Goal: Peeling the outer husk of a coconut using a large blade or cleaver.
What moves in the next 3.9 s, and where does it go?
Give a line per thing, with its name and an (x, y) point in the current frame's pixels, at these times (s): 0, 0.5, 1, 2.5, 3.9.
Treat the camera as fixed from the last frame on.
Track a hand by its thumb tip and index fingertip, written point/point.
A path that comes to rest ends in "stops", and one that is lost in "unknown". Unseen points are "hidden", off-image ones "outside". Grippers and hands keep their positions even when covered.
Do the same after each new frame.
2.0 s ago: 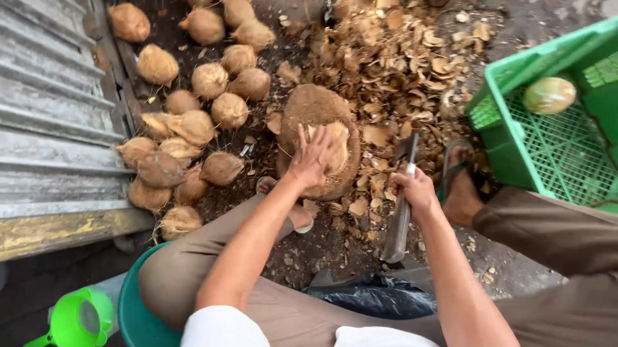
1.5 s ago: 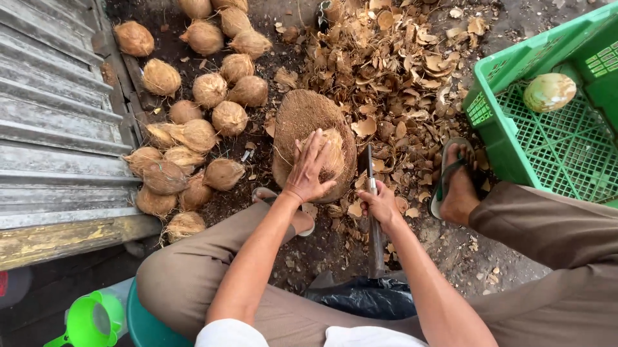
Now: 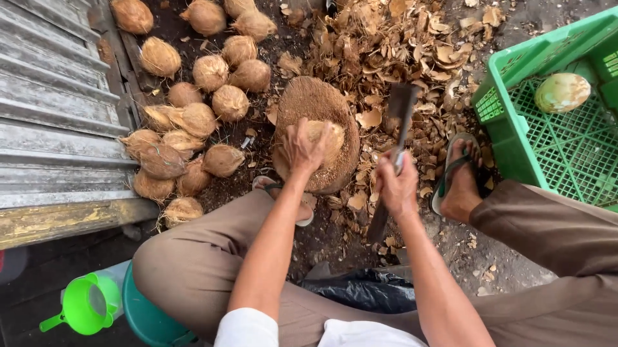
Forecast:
long-handled steel cleaver: (396, 163) (377, 159) (388, 145) (409, 141) (365, 173)
left hand: (329, 126)/(310, 122) (307, 122)/(308, 125) (308, 128)/(308, 128) (314, 118)/(313, 119) (341, 139)/(329, 131)
right hand: (382, 157)/(382, 157) (363, 153)/(363, 176) (368, 141)/(364, 159) (387, 136)/(385, 161) (351, 177)/(354, 184)

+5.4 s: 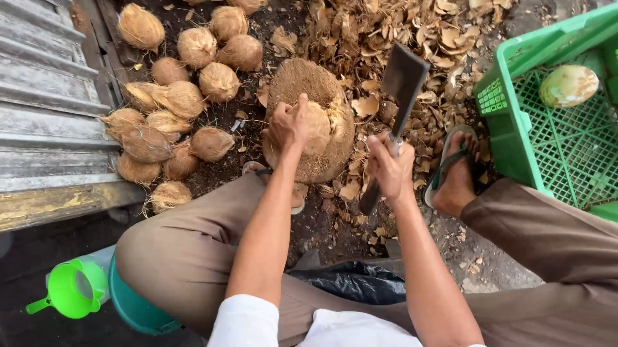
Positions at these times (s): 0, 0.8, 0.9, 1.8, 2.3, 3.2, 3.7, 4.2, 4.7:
fibrous brown coconut: (309, 127) (312, 124) (310, 127) (294, 138) (298, 140) (302, 157) (302, 139) (301, 138) (317, 135)
long-handled steel cleaver: (393, 141) (367, 140) (385, 136) (342, 159) (373, 148) (367, 159) stops
strip of coconut husk fibre: (337, 120) (337, 120) (337, 120) (337, 120) (337, 120) (322, 183) (323, 175) (319, 179) (328, 178)
left hand: (305, 99)/(297, 114) (315, 103)/(301, 115) (315, 100)/(302, 112) (275, 118)/(282, 122) (287, 126)/(287, 119) (310, 154)/(283, 130) (321, 124)/(297, 116) (324, 132)/(289, 111) (338, 129)/(316, 114)
right hand: (371, 138)/(372, 163) (346, 143)/(349, 160) (362, 132)/(362, 152) (317, 155)/(330, 177) (361, 140)/(368, 157) (313, 163)/(317, 166) (313, 174)/(312, 177) (305, 180)/(306, 175) (321, 176)/(330, 175)

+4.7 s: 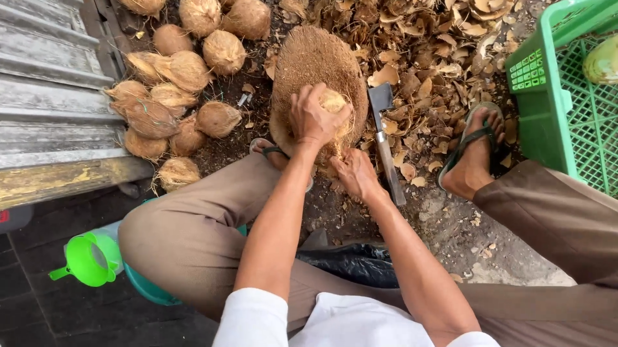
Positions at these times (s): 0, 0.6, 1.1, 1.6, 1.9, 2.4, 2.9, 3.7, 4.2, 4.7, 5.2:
fibrous brown coconut: (327, 113) (327, 108) (322, 103) (317, 101) (319, 101) (320, 102) (319, 104) (323, 106) (325, 114) (321, 109) (322, 107)
long-handled steel cleaver: (382, 140) (382, 140) (382, 140) (382, 140) (382, 140) (382, 140) (382, 140) (398, 133) (486, 115) (375, 148) (390, 134)
strip of coconut husk fibre: (338, 159) (345, 161) (345, 166) (377, 164) (356, 168) (388, 126) (375, 136) (368, 125) stops
left hand: (351, 106)/(327, 90) (349, 99)/(324, 75) (343, 93)/(323, 77) (336, 83)/(319, 77) (335, 85)/(319, 77) (339, 91)/(321, 77) (341, 89)/(320, 78) (333, 84)/(314, 81) (335, 105)/(323, 100) (316, 80)/(310, 92) (317, 81)/(309, 92)
right hand: (331, 157)/(341, 156) (345, 160)/(347, 157) (343, 163)/(345, 167) (382, 160)/(391, 164) (357, 172)/(357, 173) (401, 140)/(402, 138) (402, 135)/(420, 117) (393, 152)/(406, 133) (465, 126)/(470, 109) (360, 152)/(362, 159) (370, 131)/(368, 149)

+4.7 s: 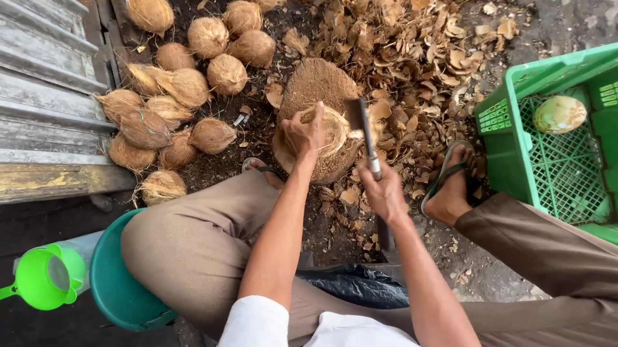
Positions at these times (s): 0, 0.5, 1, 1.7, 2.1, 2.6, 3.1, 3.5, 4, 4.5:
long-handled steel cleaver: (375, 168) (392, 154) (415, 143) (363, 177) (425, 160) (384, 177) stops
strip of coconut husk fibre: (370, 133) (370, 133) (370, 133) (370, 133) (370, 133) (370, 133) (365, 149) (356, 194) (394, 110) (376, 2)
right hand: (361, 171)/(361, 178) (373, 151)/(371, 167) (388, 141)/(385, 164) (349, 174)/(350, 190) (411, 154)/(411, 164) (370, 160)/(389, 130) (348, 156)/(352, 148) (352, 192)/(350, 201) (437, 103)/(444, 113) (391, 146)/(394, 149)

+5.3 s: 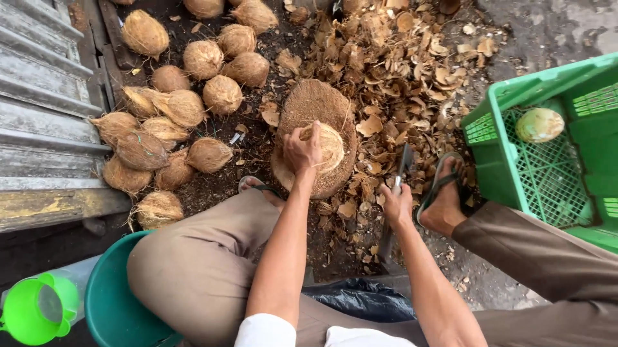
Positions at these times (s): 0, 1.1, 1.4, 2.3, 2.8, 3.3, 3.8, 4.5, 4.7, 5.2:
long-handled steel cleaver: (396, 191) (368, 185) (406, 168) (395, 165) (370, 173) (367, 181) (386, 165) (379, 165) (389, 164) (364, 181)
right hand: (382, 186)/(395, 186) (362, 180)/(358, 188) (383, 164)/(375, 184) (375, 165)/(366, 185) (361, 171)/(359, 185) (353, 181)/(355, 192) (368, 161)/(366, 175) (363, 164)/(364, 183) (365, 164)/(366, 185) (348, 172)/(354, 188)

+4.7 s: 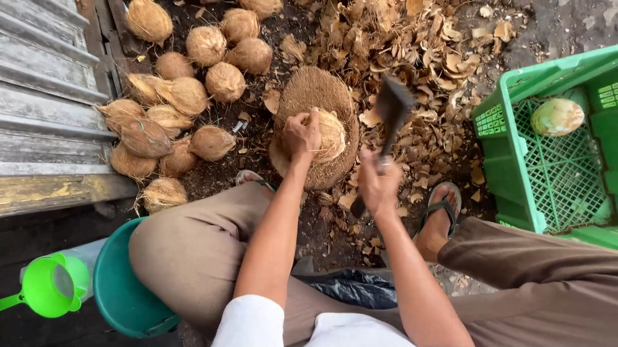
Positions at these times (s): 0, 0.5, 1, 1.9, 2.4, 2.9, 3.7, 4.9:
long-handled steel cleaver: (382, 157) (360, 173) (368, 158) (383, 153) (372, 161) (375, 161) (364, 171) (371, 169)
left hand: (313, 110)/(315, 120) (316, 109)/(316, 119) (317, 109)/(318, 119) (322, 113)/(320, 120) (318, 112)/(319, 120) (320, 113)/(319, 124) (331, 116)/(318, 125) (319, 120)/(317, 122)
right hand: (360, 156)/(361, 177) (345, 163)/(350, 180) (353, 154)/(355, 173) (361, 150)/(358, 173) (355, 161)/(357, 178) (355, 159)/(356, 176) (350, 169)/(352, 175) (359, 162)/(358, 182)

